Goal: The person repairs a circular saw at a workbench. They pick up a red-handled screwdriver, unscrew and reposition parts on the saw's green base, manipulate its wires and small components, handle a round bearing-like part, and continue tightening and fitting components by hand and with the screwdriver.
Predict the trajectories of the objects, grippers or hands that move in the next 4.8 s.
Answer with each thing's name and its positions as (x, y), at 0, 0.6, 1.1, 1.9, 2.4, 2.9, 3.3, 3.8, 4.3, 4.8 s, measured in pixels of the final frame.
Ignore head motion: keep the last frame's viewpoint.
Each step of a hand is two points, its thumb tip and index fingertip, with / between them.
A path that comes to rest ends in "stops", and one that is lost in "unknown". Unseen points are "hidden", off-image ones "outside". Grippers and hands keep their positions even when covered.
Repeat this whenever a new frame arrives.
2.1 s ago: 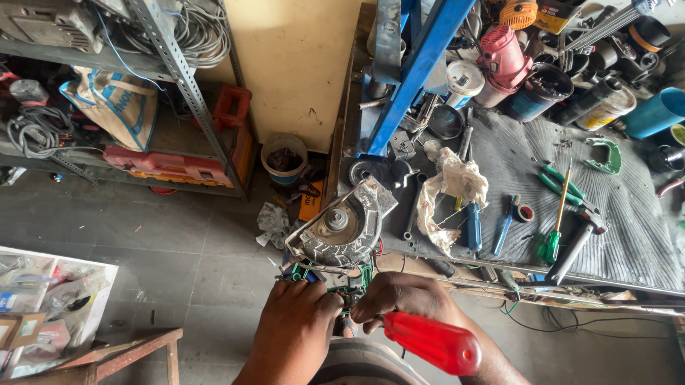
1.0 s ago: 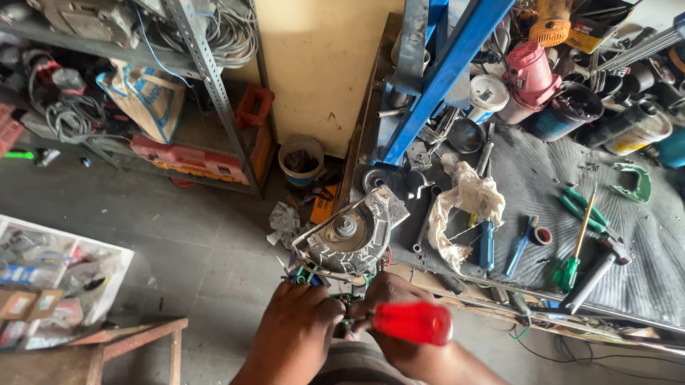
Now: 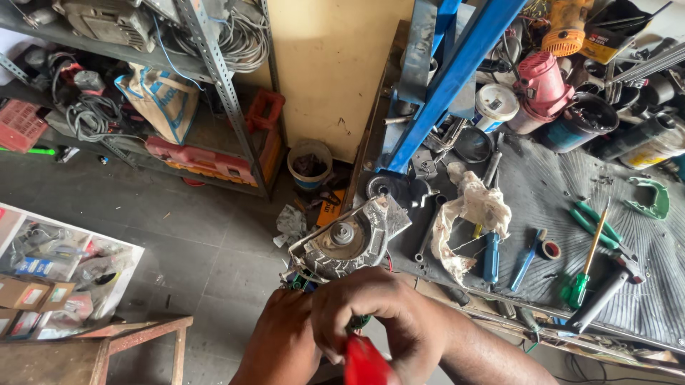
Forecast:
red-handled screwdriver: (362, 358) (342, 308) (336, 305) (327, 300) (287, 322) (250, 343) (578, 241) (542, 232) (522, 205) (534, 231)
circular saw with green housing: (340, 251) (339, 261) (341, 270) (350, 263) (351, 260) (351, 254) (348, 257) (341, 259) (337, 253) (336, 251)
left hand: (326, 327)/(329, 316) (328, 337)/(331, 324) (329, 344)/(335, 324) (337, 338)/(343, 325) (330, 324)/(336, 313) (336, 325)/(340, 313) (335, 335)/(338, 322) (320, 322)/(301, 293) (319, 314)/(300, 274) (321, 323)/(319, 306)
right hand: (353, 377)/(342, 345) outside unknown

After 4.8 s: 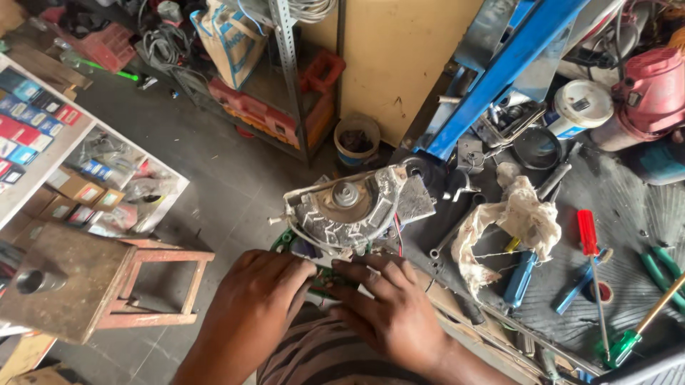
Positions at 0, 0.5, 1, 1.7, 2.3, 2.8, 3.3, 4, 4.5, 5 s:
left hand: (306, 289)/(308, 270) (300, 284)/(296, 278) (310, 291)/(297, 267) (312, 288)/(308, 277) (307, 293)/(309, 280) (310, 289)/(309, 280) (321, 286)/(317, 275) (326, 297)/(296, 246) (318, 284)/(309, 236) (319, 287)/(320, 257)
right hand: (338, 312)/(333, 287) (342, 304)/(341, 289) (343, 304)/(340, 290) (342, 304)/(341, 289) (345, 303)/(343, 289) (343, 305)/(340, 288) (344, 306)/(343, 290) (357, 308)/(343, 292) (357, 304)/(342, 289) (354, 301)/(343, 288)

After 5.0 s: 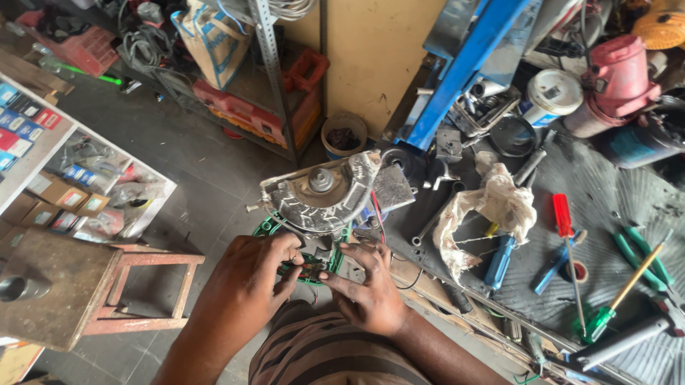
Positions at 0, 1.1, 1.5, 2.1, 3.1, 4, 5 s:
red-handled screwdriver: (566, 242) (566, 242) outside (474, 249) (457, 311) (357, 331) (361, 282)
circular saw with green housing: (319, 206) (320, 206) (322, 203) (329, 204) (338, 210) stops
left hand: (297, 274)/(296, 244) (300, 270)/(291, 246) (303, 266)/(293, 243) (310, 271)/(310, 243) (321, 277)/(325, 247) (321, 275)/(333, 246) (320, 278)/(330, 247)
right hand: (335, 290)/(323, 277) (566, 254)/(586, 259) (657, 246)/(639, 242) (390, 268)/(381, 247) (393, 291)/(381, 271) (349, 295)/(342, 285) (334, 285)/(329, 270)

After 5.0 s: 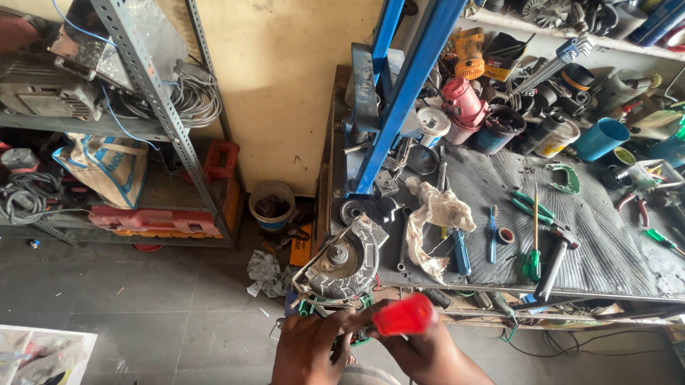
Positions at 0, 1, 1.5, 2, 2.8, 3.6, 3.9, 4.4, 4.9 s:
red-handled screwdriver: (394, 320) (417, 315) (377, 337) (380, 341) (385, 349) (464, 224) (459, 222) (453, 220) (453, 220)
left hand: (345, 339)/(345, 308) (343, 340)/(344, 314) (341, 342)/(341, 320) (343, 342)/(341, 315) (342, 342)/(341, 312) (291, 352)/(292, 339) (296, 351)/(295, 337) (331, 353)/(320, 333) (324, 351)/(314, 344)
right hand: (370, 335)/(363, 325) (362, 326)/(372, 319) (365, 348)/(352, 326) (367, 339)/(362, 338) (371, 338)/(366, 331) (465, 254)/(469, 238) (466, 239)/(458, 224) (449, 235)/(453, 221) (347, 348)/(343, 330)

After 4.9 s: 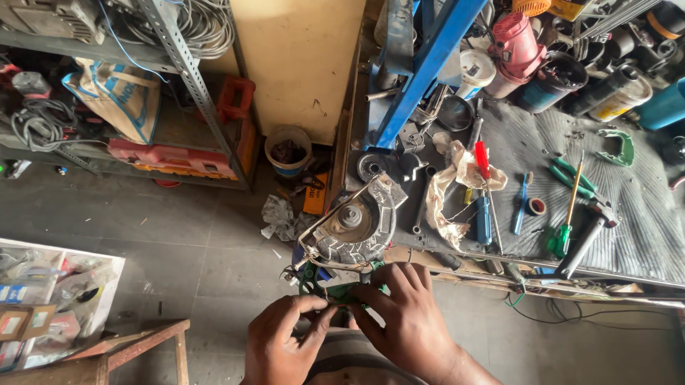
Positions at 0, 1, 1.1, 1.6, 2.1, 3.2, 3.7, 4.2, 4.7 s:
circular saw with green housing: (349, 235) (349, 234) (350, 234) (349, 234) (350, 235) (359, 243) (355, 249) (356, 244) (358, 244)
left hand: (330, 310)/(321, 302) (332, 317)/(329, 305) (332, 317)/(327, 307) (340, 319)/(335, 311) (339, 321)/(336, 315) (334, 330)/(338, 318) (327, 335)/(330, 326) (327, 332)/(330, 323) (326, 330)/(330, 322)
right hand: (355, 310)/(352, 292) (361, 311)/(359, 296) (358, 310)/(358, 295) (353, 316)/(349, 298) (359, 312)/(348, 300) (348, 335)/(349, 331) (350, 347)/(354, 335) (338, 339)/(343, 340) (345, 352)/(352, 336)

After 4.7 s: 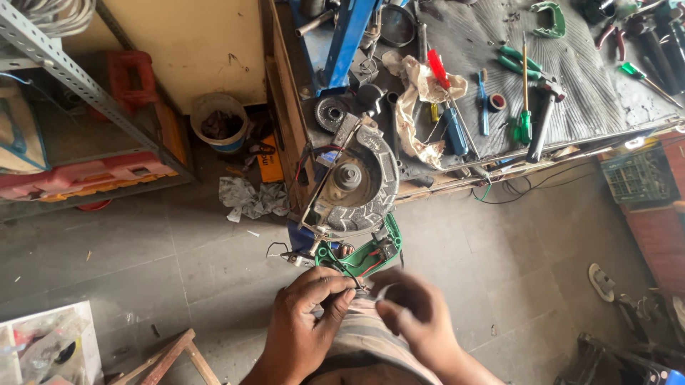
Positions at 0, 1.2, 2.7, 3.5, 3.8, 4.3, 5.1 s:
left hand: (350, 291)/(351, 283) (347, 292)/(348, 284) (346, 293)/(349, 284) (345, 295)/(348, 284) (336, 298)/(342, 278) (324, 283)/(340, 259) (334, 302)/(352, 267)
right hand: (375, 303)/(375, 286) (363, 298)/(364, 291) (370, 299)/(372, 292) (364, 295)/(364, 298) (380, 282)/(369, 292) (350, 293)/(357, 270) (352, 281)/(365, 264)

